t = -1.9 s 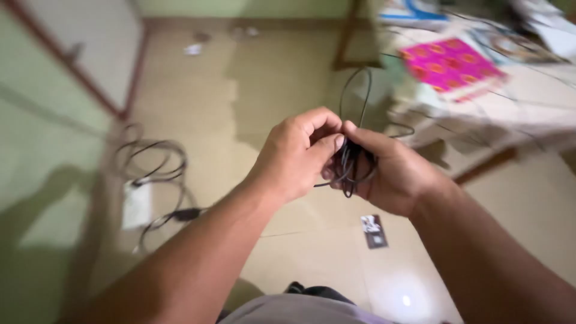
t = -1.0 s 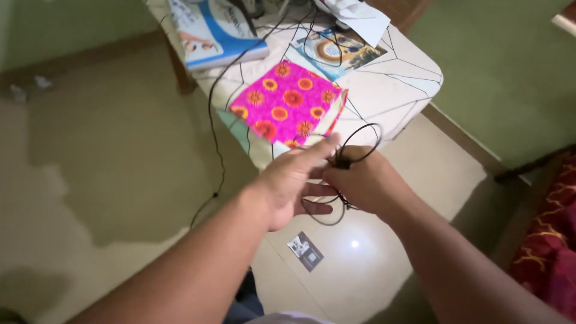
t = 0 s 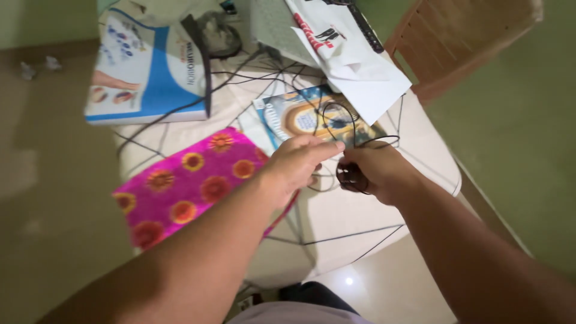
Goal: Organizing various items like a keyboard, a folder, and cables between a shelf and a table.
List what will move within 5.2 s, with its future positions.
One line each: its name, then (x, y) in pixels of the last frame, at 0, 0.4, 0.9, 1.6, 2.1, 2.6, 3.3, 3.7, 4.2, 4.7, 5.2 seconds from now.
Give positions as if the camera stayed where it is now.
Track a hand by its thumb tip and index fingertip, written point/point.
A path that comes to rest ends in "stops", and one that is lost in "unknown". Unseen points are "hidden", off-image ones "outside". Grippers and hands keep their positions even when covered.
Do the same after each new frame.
black cable with round black end: (349, 171) (330, 147) (303, 163) (303, 163) hidden hidden hidden hidden hidden hidden hidden
left hand: (339, 144)/(329, 150) (343, 148)/(330, 139) (313, 148)/(285, 127) (173, 218)/(160, 208) unknown
right hand: (344, 153)/(344, 157) (354, 131)/(351, 135) (353, 140)/(359, 131) (224, 188)/(224, 180) outside unknown

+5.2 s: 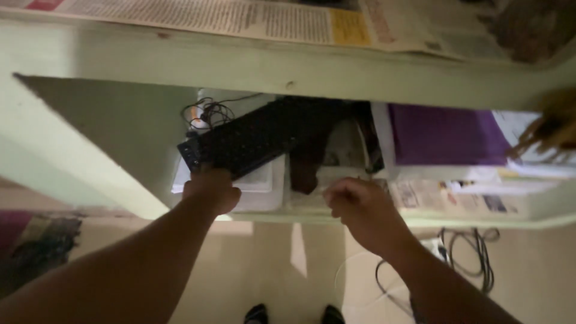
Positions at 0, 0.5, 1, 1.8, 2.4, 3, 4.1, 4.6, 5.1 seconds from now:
black wired keyboard: (265, 135) (243, 136) (272, 140) (258, 135) (256, 148) (288, 201) (331, 242) (441, 322) outside
tangled black earphone cable with yellow tag: (207, 112) (207, 112) (207, 112) (207, 112) (207, 112) (207, 112) (296, 149) (410, 227) outside
left hand: (231, 194)/(225, 179) (250, 189)/(244, 197) (285, 213)/(295, 207) (228, 171)/(226, 163) (208, 184)/(209, 186) (227, 246)/(231, 235) (333, 179)/(331, 172) (417, 238)/(427, 218) outside
right hand: (332, 202)/(328, 200) (277, 193)/(273, 202) (307, 178)/(297, 178) (328, 199)/(318, 204) (319, 209)/(312, 214) (336, 194)/(329, 209) (357, 256)/(356, 246) outside outside

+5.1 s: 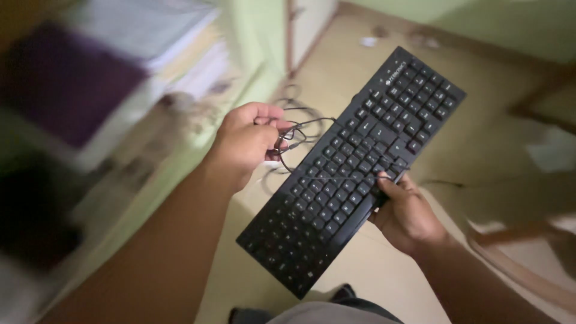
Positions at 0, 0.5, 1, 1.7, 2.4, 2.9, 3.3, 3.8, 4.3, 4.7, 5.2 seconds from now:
black wired keyboard: (353, 169) outside outside outside outside outside outside hidden hidden hidden hidden
tangled black earphone cable with yellow tag: (288, 138) outside outside outside outside outside outside outside outside outside outside
left hand: (274, 138)/(283, 116) (562, 141)/outside outside outside outside outside outside outside outside outside outside
right hand: (383, 178)/(380, 166) outside outside outside outside outside outside outside outside outside outside

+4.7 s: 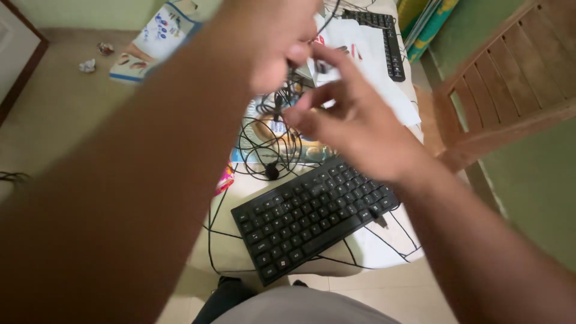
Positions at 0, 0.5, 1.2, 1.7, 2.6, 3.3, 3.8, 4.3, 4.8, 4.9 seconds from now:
tangled black earphone cable with yellow tag: (286, 90) (325, 141) (423, 106) (492, 105) (396, 142) (331, 158) (319, 150) (342, 125) (315, 134) (290, 121)
left hand: outside (328, 87)/(325, 114) (378, 151)/(381, 143) (353, 104)/(351, 110) (415, 68)/(391, 41) (322, 130)/(329, 124) (309, 129)/(316, 136) (367, 137)/(357, 100) (320, 145)/(318, 122) (302, 123)/(304, 117)
right hand: (303, 112)/(304, 61) (334, 97)/(321, 100) (430, 66)/(428, 70) (527, 29)/(519, 56) (405, 65)/(382, 82) (346, 131)/(342, 93) (300, 166)/(299, 118) (338, 121)/(327, 126) (350, 126)/(320, 127) (351, 122)/(317, 123)

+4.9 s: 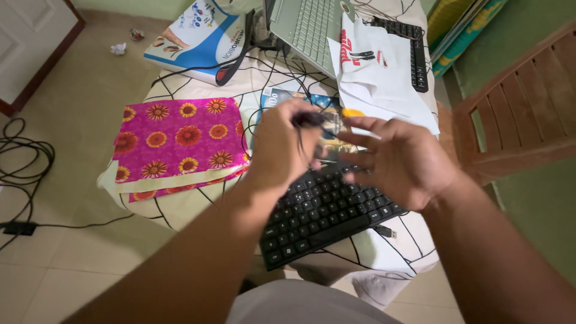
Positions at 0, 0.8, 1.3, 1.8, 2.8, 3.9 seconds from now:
black cable with round black end: (253, 133) (253, 133) (253, 133) (253, 133) (281, 101) (177, 110)
tangled black earphone cable with yellow tag: (311, 122) (352, 143) (274, 119) (231, 119) (255, 115) (255, 115)
left hand: (324, 125)/(325, 119) (391, 179)/(362, 114) (287, 132)/(284, 119) (250, 121)/(237, 120) (249, 126)/(249, 102) (254, 129)/(256, 119)
right hand: (374, 129)/(338, 127) (355, 122)/(332, 128) (310, 99)/(289, 120) (288, 162)/(309, 119) (309, 99)/(317, 100) (294, 140)/(294, 140)

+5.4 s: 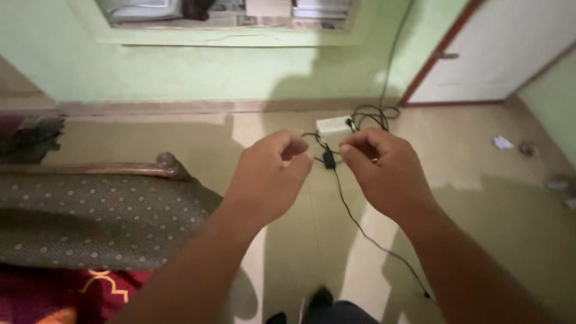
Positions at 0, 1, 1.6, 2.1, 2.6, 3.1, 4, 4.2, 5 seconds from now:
blue and white Neurobion folder: outside outside outside outside outside outside outside outside (570, 171)
left hand: (307, 158)/(303, 146) (434, 60)/(429, 59) outside outside outside outside outside outside (496, 129)/(490, 127)
right hand: (345, 150)/(346, 150) (457, 79)/(457, 82) outside outside outside outside outside outside (573, 200)/outside

